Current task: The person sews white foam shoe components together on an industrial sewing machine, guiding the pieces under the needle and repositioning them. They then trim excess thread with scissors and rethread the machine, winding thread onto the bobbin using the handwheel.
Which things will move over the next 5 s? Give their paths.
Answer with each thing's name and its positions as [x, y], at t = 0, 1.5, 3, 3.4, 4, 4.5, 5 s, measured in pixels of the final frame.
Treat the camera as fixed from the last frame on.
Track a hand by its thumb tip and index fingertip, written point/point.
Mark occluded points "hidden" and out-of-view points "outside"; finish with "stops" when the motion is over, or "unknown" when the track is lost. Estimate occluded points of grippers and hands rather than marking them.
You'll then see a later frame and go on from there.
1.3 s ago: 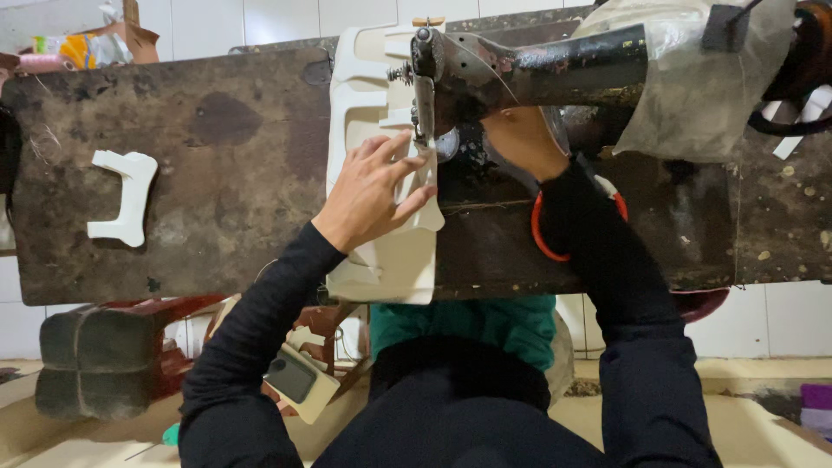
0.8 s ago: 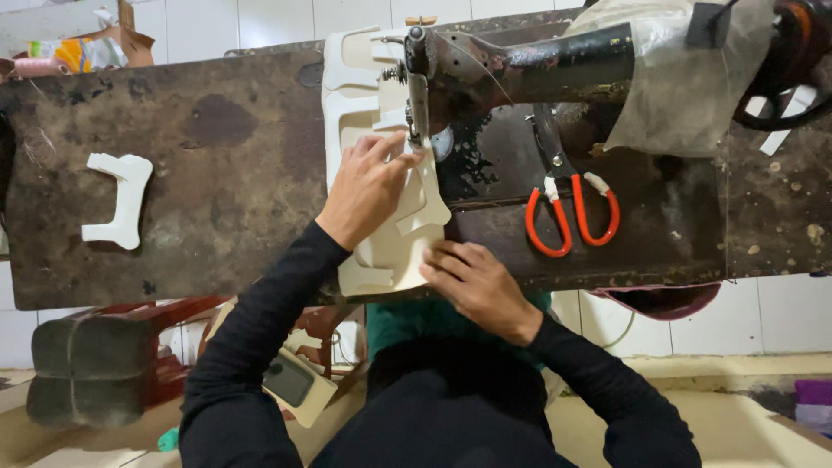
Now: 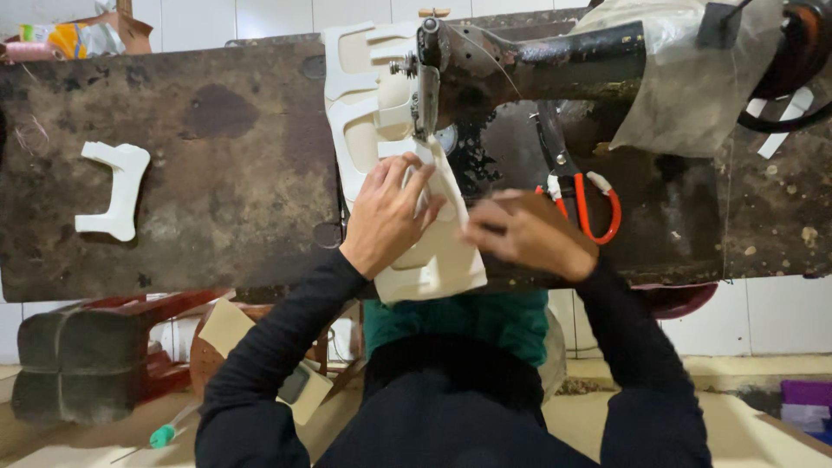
cream foam strip with many white cutouts: [394, 159] [389, 140] [383, 116] [381, 122] [381, 118] [378, 120] [373, 111]
left hand: [440, 200]/[433, 164] [410, 174]/[396, 145] [394, 144]/[404, 124] [403, 155]/[399, 139] [410, 158]/[402, 143] [405, 164]/[402, 144] [399, 148]/[400, 123]
right hand: [469, 232]/[467, 218] [453, 167]/[437, 149] [468, 115]/[467, 129] [466, 115]/[461, 123] [465, 116]/[478, 135] [460, 111]/[469, 130] [768, 31]/[758, 30]

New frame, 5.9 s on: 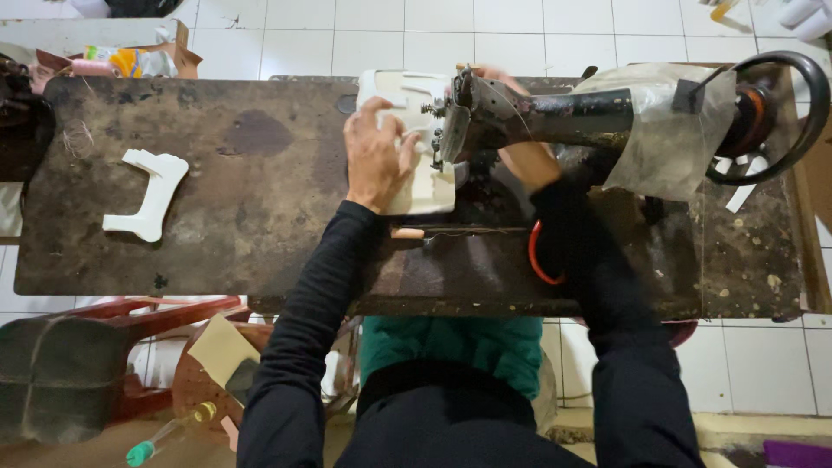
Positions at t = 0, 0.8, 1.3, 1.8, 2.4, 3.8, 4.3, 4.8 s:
cream foam strip with many white cutouts: [410, 137] [410, 104] [406, 122] [390, 104] stops
long plain cream foam strip: [224, 351] [224, 351] [224, 351] [224, 351] [224, 351] [243, 339] [260, 328] [280, 344]
dark smartphone: [244, 381] [244, 381] [244, 381] [244, 381] [244, 381] [236, 400] [250, 403] [250, 403]
left hand: [417, 137]/[399, 136] [396, 53]/[378, 48] [395, 64]/[377, 48] [382, 201]/[353, 170] [321, 302]/[280, 296] [258, 366]/[204, 407] [218, 360]/[226, 360] [215, 364]/[250, 336]
right hand: [488, 102]/[466, 77] [785, 71]/[810, 87] [601, 226]/[603, 216] [431, 225]/[428, 220] [433, 216]/[438, 209] [254, 343]/[254, 332] [265, 313]/[251, 310] [306, 342]/[296, 333]

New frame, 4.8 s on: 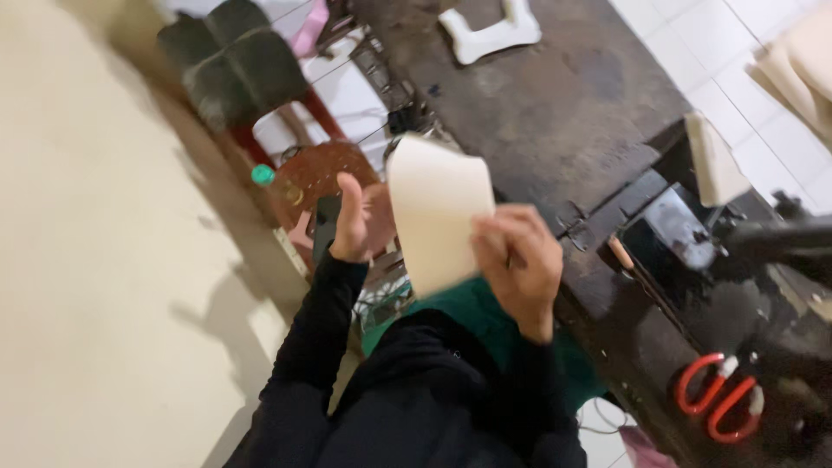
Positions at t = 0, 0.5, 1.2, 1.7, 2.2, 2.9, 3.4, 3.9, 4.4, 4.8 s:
long plain cream foam strip: [439, 214] [530, 327] [563, 330] [554, 317] [528, 318] [519, 294] [515, 267] [510, 213] [509, 203] [512, 204]
white U-shaped foam cutout: [494, 38] [494, 38] [506, 28] [615, 180] [658, 278] [670, 254] [659, 252] [655, 225] [654, 219] [661, 219]
left hand: [382, 176]/[413, 185] [584, 267]/[605, 224] [502, 70]/[497, 28] [579, 187]/[579, 171] [620, 259]/[647, 254] [640, 273]/[651, 251] [634, 260]/[652, 244] [615, 238]/[640, 232] [612, 230]/[630, 224] [615, 230]/[633, 227]
right hand: [478, 237]/[485, 224] [580, 369]/[596, 354] [602, 308]/[631, 284] [610, 302]/[654, 281] [608, 307]/[645, 280] [627, 307]/[648, 290] outside [680, 266]/[678, 278] [671, 267]/[679, 258] [731, 246]/[796, 215]

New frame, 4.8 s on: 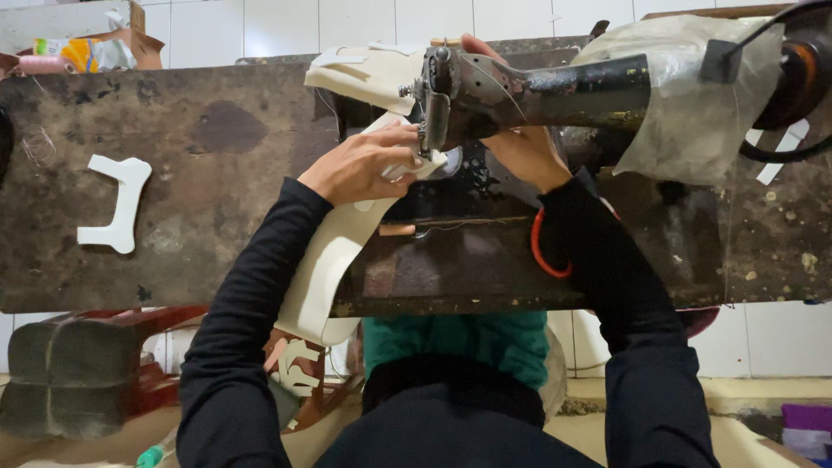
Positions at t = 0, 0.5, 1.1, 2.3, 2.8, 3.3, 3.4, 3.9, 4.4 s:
long plain cream foam strip: [331, 250] [331, 257] [351, 290] [413, 270] [417, 268] [396, 259] [395, 258] [400, 257] [396, 252]
white U-shaped foam cutout: [397, 170] [401, 174] [420, 201] [431, 200] [433, 196] [424, 176] [424, 173] [425, 165] [423, 157]
left hand: [404, 186]/[411, 170] [410, 185]/[410, 168] [428, 198]/[424, 172] [429, 213]/[427, 184] [432, 223]/[428, 184] [417, 203]/[409, 170] [414, 206]/[411, 175] [414, 201]/[421, 177] [415, 188]/[413, 169]
right hand: [464, 122]/[471, 49] [469, 127]/[469, 103] [460, 137]/[467, 138] [467, 216]/[463, 187] [456, 194]/[444, 173] [457, 195]/[440, 172] [457, 195]/[439, 174] [429, 254]/[429, 237] [454, 183]/[444, 171]

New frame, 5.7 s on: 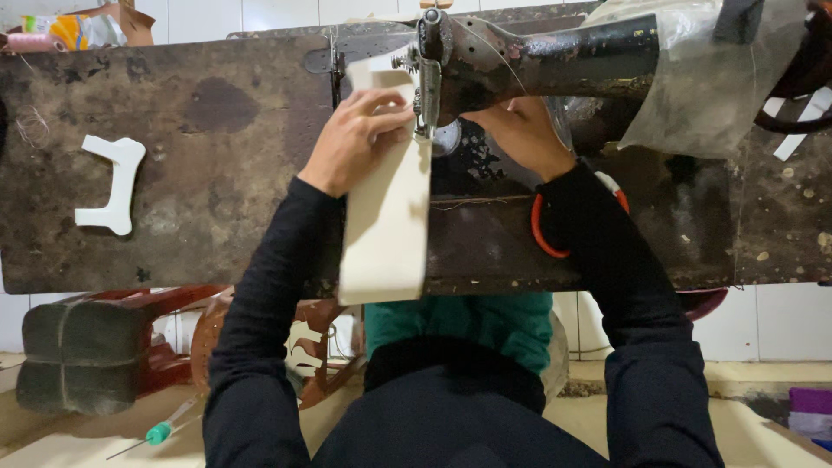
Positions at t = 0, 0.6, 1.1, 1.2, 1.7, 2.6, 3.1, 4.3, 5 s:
cream foam strip with many white cutouts: [370, 22] [370, 22] [370, 22] [370, 22] [370, 22] [348, 46] outside hidden outside
long plain cream foam strip: [387, 214] [453, 211] [461, 213] [462, 214] [459, 215] [400, 186] stops
white U-shaped foam cutout: [406, 97] [394, 115] [391, 119] [393, 119] [394, 112] [406, 90] stops
orange-handled scissors: [569, 195] [569, 195] [569, 195] [569, 195] [566, 192] [486, 131] [444, 74] [512, 163] [508, 171]
left hand: [399, 133]/[410, 116] [411, 155]/[403, 130] [410, 161]/[404, 135] [410, 160]/[404, 135] [408, 154]/[405, 131] [378, 21]/[371, 25] outside unknown
right hand: [469, 108]/[465, 106] [470, 112]/[463, 109] [468, 106]/[459, 103] [466, 108]/[459, 105] [551, 191]/[561, 162] [490, 127]/[543, 139] [470, 111]/[491, 96] [511, 185]/[528, 143] [107, 32]/[77, 35]

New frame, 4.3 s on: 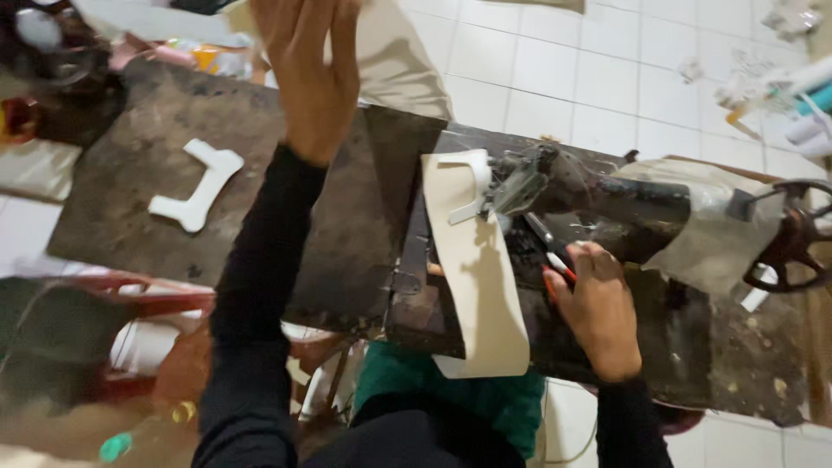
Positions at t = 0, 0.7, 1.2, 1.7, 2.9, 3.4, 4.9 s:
cream foam strip with many white cutouts: hidden [132, 145] [265, 233] [201, 209] [201, 192] stops
long plain cream foam strip: [478, 273] [478, 273] [478, 273] [478, 273] [449, 296] [419, 300] [412, 265]
white U-shaped foam cutout: [480, 182] [480, 182] [480, 182] [480, 182] [485, 180] [460, 185] [439, 175]
orange-handled scissors: [551, 256] [551, 262] [551, 262] [551, 262] [551, 262] [590, 279] [542, 261]
right hand: [538, 274]/[558, 244] [250, 69]/[224, 63] [312, 205]/[305, 182] [282, 201]/[284, 193] [553, 141]/[539, 117] [558, 262]/[555, 239] [585, 427]/[603, 410]

